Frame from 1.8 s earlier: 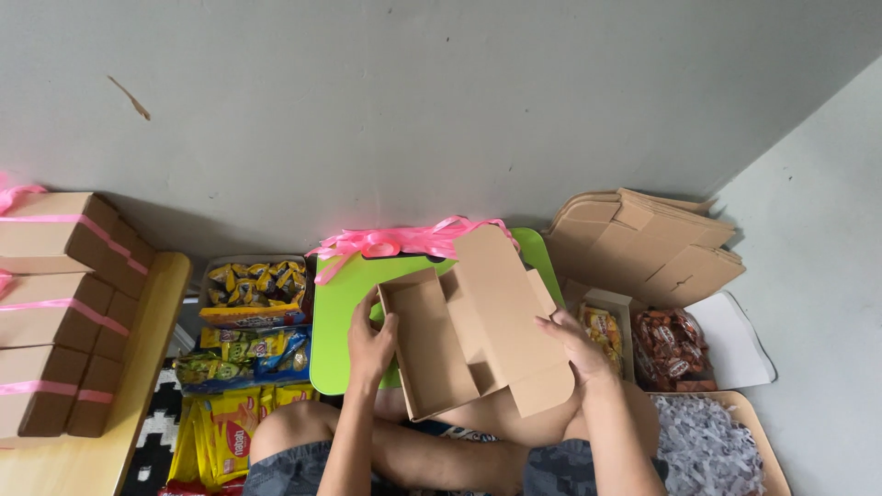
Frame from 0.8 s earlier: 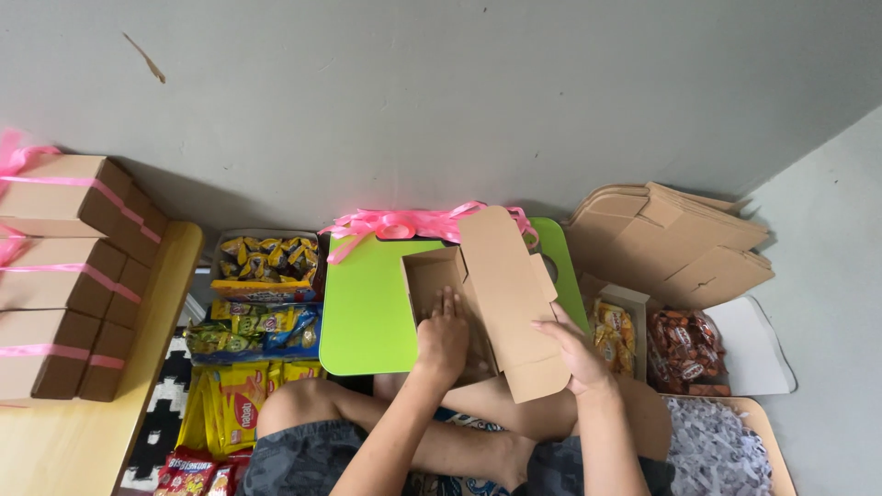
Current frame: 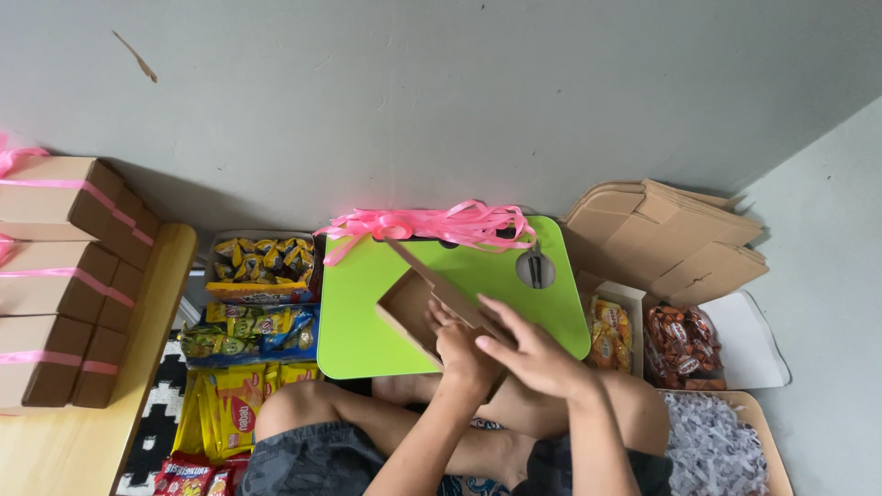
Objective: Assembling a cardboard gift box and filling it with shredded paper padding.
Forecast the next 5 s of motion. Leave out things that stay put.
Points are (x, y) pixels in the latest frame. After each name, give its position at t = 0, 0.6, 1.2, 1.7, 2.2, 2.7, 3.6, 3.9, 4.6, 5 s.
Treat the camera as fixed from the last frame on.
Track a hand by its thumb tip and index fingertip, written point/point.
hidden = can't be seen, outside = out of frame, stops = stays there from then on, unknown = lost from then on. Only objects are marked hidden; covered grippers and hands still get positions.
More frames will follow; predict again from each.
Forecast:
brown cardboard gift box: (444, 303) (473, 318) (475, 319) (473, 322) (475, 330) (474, 332) (474, 331) (473, 334) stops
left hand: (487, 346)/(462, 318) (478, 345)/(458, 344) (386, 254)/(387, 251) (402, 264)/(413, 258) (428, 282)/(406, 266) (426, 284)/(402, 267) (426, 279)/(406, 267) (423, 279)/(405, 271) stops
right hand: (477, 335)/(471, 290) (537, 295)/(558, 288) (529, 272)/(543, 259) (524, 263)/(522, 258) (514, 270)/(519, 284) (511, 269)/(519, 285) (527, 269)/(518, 280) (525, 270)/(515, 277) (523, 267)/(517, 288) (520, 267)/(514, 279)

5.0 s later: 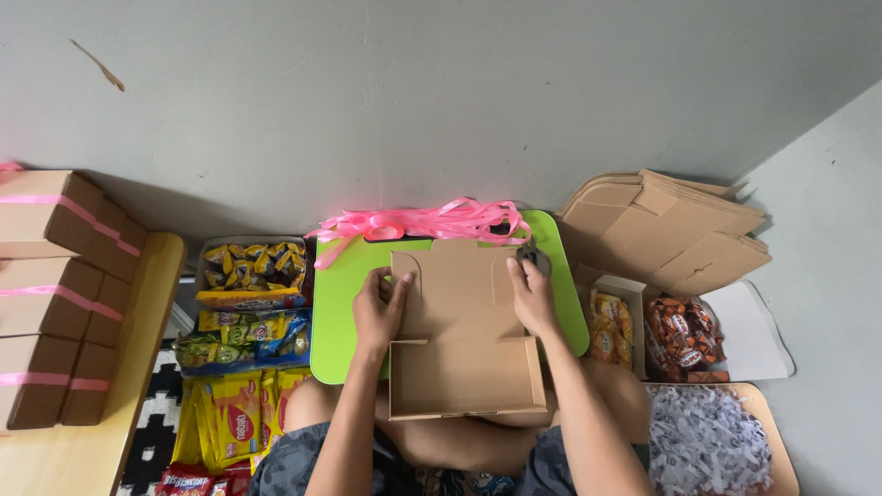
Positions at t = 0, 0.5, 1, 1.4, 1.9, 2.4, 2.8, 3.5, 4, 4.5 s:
brown cardboard gift box: (462, 335) (460, 318) (459, 322) (458, 331) (464, 355) (463, 332) (464, 330) (458, 345) (459, 344) (459, 351)
left hand: (408, 279)/(393, 274) (398, 283)/(390, 267) (403, 320)/(396, 291) (408, 326)/(401, 310) (389, 355)/(409, 342) (407, 333)/(414, 319) (406, 340)/(416, 322) (390, 329)/(401, 323) (406, 323)/(415, 320) (406, 330)/(414, 330)
right hand: (513, 265)/(508, 277) (502, 323)/(540, 262) (505, 322)/(530, 283) (502, 324)/(498, 303) (535, 332)/(521, 322) (525, 310)/(516, 307) (526, 309)/(517, 307) (531, 333)/(519, 314) (514, 318)/(500, 313) (507, 324)/(499, 320)

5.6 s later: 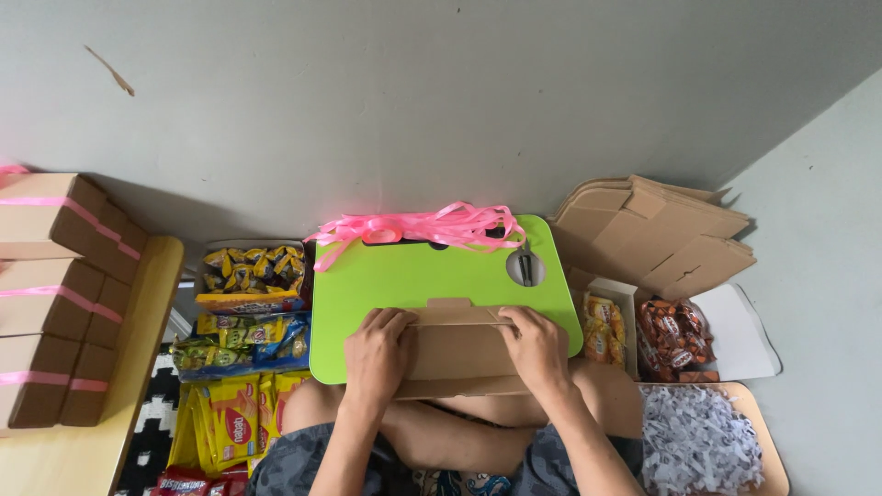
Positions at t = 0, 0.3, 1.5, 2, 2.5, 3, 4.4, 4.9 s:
brown cardboard gift box: (456, 347) (459, 330) (461, 331) (460, 334) (460, 328) (460, 333) (462, 327) (460, 316)
left hand: (410, 327)/(415, 324) (417, 325)/(387, 293) (392, 319)/(389, 294) (392, 307)/(388, 299) (388, 312)/(388, 299) (394, 309)/(392, 296) (441, 349)/(390, 284) (444, 356)/(391, 272)
right hand: (504, 323)/(499, 312) (489, 321)/(529, 295) (517, 310)/(537, 297) (518, 315)/(524, 296) (523, 299)/(532, 308) (522, 310)/(526, 296) (492, 375)/(526, 297) (488, 355)/(519, 289)

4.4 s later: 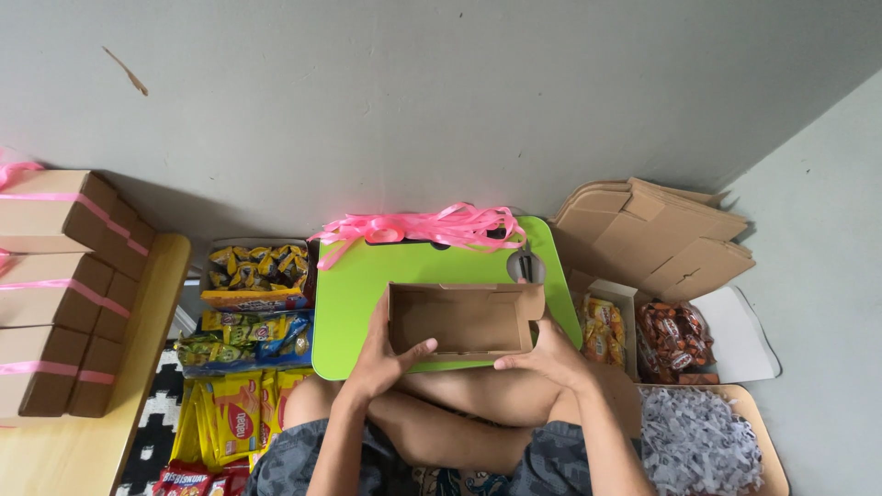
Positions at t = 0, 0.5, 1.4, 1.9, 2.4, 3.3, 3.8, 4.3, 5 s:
brown cardboard gift box: (462, 320) (459, 309) (459, 297) (458, 284) (455, 267) (449, 249) stops
left hand: (441, 344)/(392, 281) (444, 352)/(393, 269) (441, 344)/(389, 266) (433, 354)/(377, 271) (425, 335)/(387, 304) (414, 318)/(390, 288) (569, 369)/(575, 350) (622, 388)/(622, 364) (643, 386)/(641, 367)
right hand: (491, 370)/(526, 295) (488, 352)/(519, 287) (489, 340)/(527, 285) (493, 348)/(537, 274) (532, 333)/(540, 306) (509, 303)/(514, 282) (709, 401)/(712, 390) (648, 383)/(673, 374) (646, 394)/(653, 384)

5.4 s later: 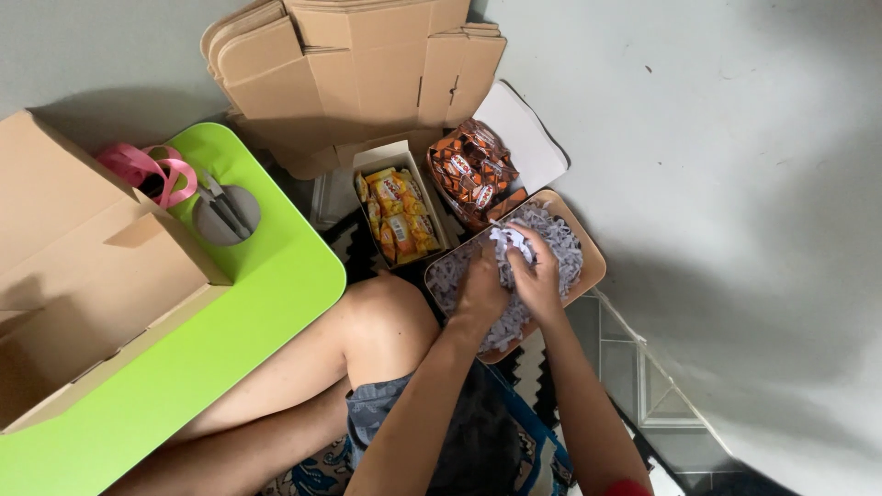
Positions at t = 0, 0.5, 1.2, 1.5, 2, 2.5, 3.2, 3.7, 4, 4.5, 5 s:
brown cardboard gift box: (77, 273) (77, 273) (77, 273) (77, 273) (77, 273) (77, 273) (77, 273) (77, 273) (77, 273) outside (23, 269)
handful of white shredded paper: (511, 252) (533, 264) (548, 274) (582, 270) (633, 277) (552, 291) (84, 261) (75, 312) (109, 294) (47, 318) (60, 318)
left hand: (502, 288)/(498, 250) (519, 299)/(516, 255) (525, 298)/(526, 266) (507, 293)/(508, 288) (528, 303)/(512, 266) (477, 304)/(486, 251) (20, 278)/(87, 258) (64, 334)/(77, 296) (106, 319)/(116, 301) (48, 415)/outside (102, 367)/outside
right hand: (509, 246)/(507, 223) (543, 241)/(552, 228) (561, 243)/(562, 248) (606, 242)/(601, 240) (651, 242)/(639, 241) (548, 237)/(536, 233) outside/(73, 208) (31, 362)/(61, 303) (112, 326)/(141, 312) (46, 282)/(95, 280) (55, 338)/(53, 313)

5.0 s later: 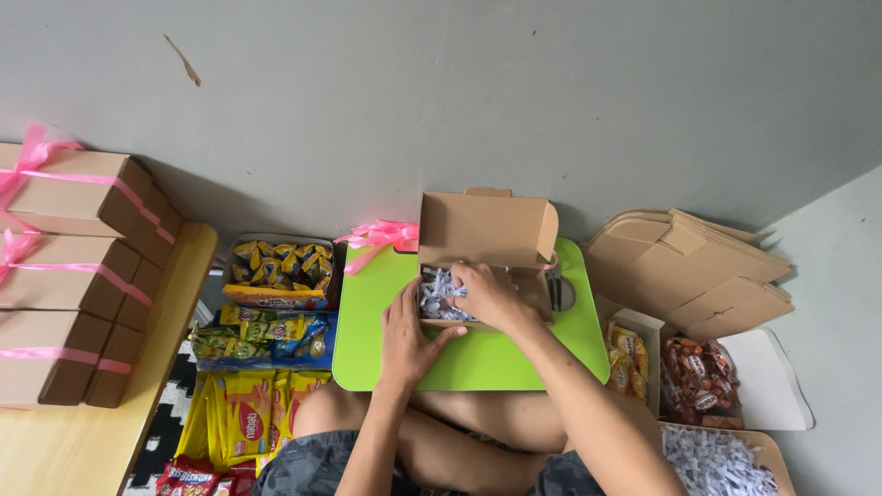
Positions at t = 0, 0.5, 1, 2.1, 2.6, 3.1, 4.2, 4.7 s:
handful of white shredded paper: (460, 293) (473, 293) (461, 295) (481, 294) (478, 297) (490, 306) (484, 300) (477, 303)
left hand: (467, 334)/(419, 277) (467, 333)/(419, 278) (465, 333)/(418, 277) (467, 335)/(421, 278) (453, 295)/(455, 282) (475, 296)/(471, 268) (472, 340)/(426, 286) (473, 337)/(427, 284)
right hand: (449, 302)/(460, 289) (512, 309)/(492, 296) (452, 302)/(451, 291) (452, 306)/(457, 312) (502, 315)/(496, 296) (494, 289)/(504, 280) (436, 314)/(435, 300) (477, 300)/(479, 270)

